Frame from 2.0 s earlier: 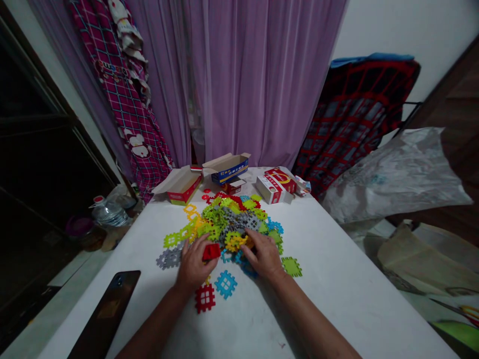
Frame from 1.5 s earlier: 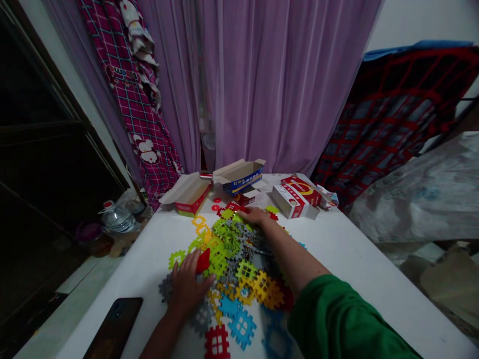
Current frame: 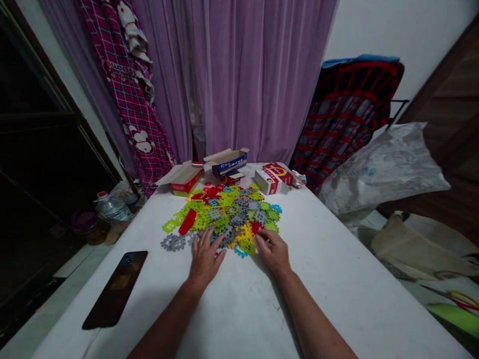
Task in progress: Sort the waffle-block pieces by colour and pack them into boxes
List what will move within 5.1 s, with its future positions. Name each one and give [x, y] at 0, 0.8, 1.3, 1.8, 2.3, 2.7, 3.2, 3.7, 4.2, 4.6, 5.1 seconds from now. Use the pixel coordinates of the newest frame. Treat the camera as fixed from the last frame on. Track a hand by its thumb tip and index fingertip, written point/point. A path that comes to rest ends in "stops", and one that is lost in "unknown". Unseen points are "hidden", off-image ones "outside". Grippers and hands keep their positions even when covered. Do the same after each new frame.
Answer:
grey waffle block with four holes: hidden [227, 239] [228, 247] [284, 244] [284, 244] [286, 245] [293, 241] stops
grey open-frame waffle block: hidden hidden hidden hidden hidden hidden hidden hidden hidden [243, 224] [271, 248]
left hand: [222, 249]/[224, 236] [221, 239]/[221, 236] [224, 241]/[225, 242] [220, 245]/[224, 245] [218, 243]/[220, 243] [216, 243]/[218, 243] [216, 243]/[218, 242] [216, 241]/[218, 241] [214, 239]/[216, 240] [213, 239]/[217, 240] [216, 242]/[219, 242]
right hand: [257, 237]/[255, 234] [235, 250]/[235, 233] [229, 259]/[231, 239] [283, 249]/[295, 249] [293, 256]/[285, 234] [286, 254]/[291, 242] [290, 245]/[300, 241] [291, 245]/[301, 242] [248, 227]/[248, 221] [241, 224]/[242, 223] [290, 262]/[281, 254]

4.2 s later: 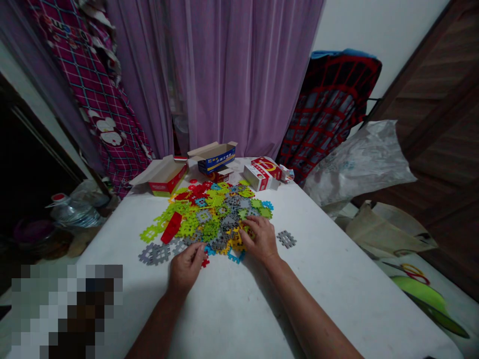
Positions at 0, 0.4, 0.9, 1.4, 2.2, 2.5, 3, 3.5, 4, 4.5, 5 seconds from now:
grey open-frame waffle block: hidden [235, 227] [266, 251] [267, 250] [264, 247] [266, 248] [275, 248] [288, 237] stops
right hand: [242, 230]/[241, 223] [234, 227]/[234, 225] [286, 263]/[276, 255] [279, 261]/[267, 245] [261, 253]/[261, 245] [269, 259]/[275, 246] [279, 255]/[287, 247] [290, 246]/[298, 241] [290, 247]/[297, 240] [264, 237]/[261, 235] [252, 219]/[251, 216]

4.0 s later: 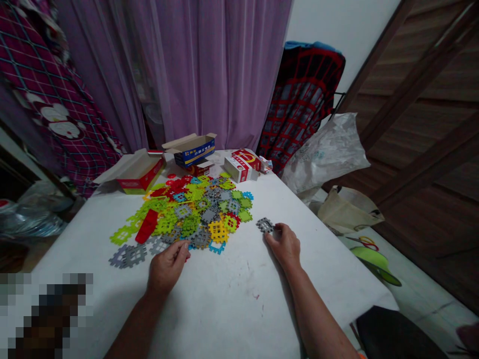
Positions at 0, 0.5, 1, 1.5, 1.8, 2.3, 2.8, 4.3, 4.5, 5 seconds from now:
grey square waffle block: [234, 206] [234, 206] [233, 206] [242, 234] [244, 241] [244, 241] [244, 240] [247, 244] [247, 244] [266, 225]
right hand: [268, 233]/[274, 227] [243, 227]/[241, 225] [233, 211]/[232, 208] [251, 228]/[245, 227] [257, 242]/[253, 242] [257, 250]/[246, 231] [254, 250]/[243, 232] [251, 256]/[256, 246] [255, 256]/[255, 247] [271, 232]/[274, 230]

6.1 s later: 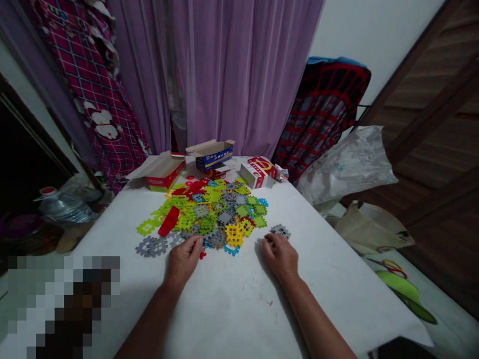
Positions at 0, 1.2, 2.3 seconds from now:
grey square waffle block: hidden [246, 239] [270, 254]
right hand: [265, 240]/[264, 239] [255, 243]/[253, 243] [268, 261]/[278, 260]

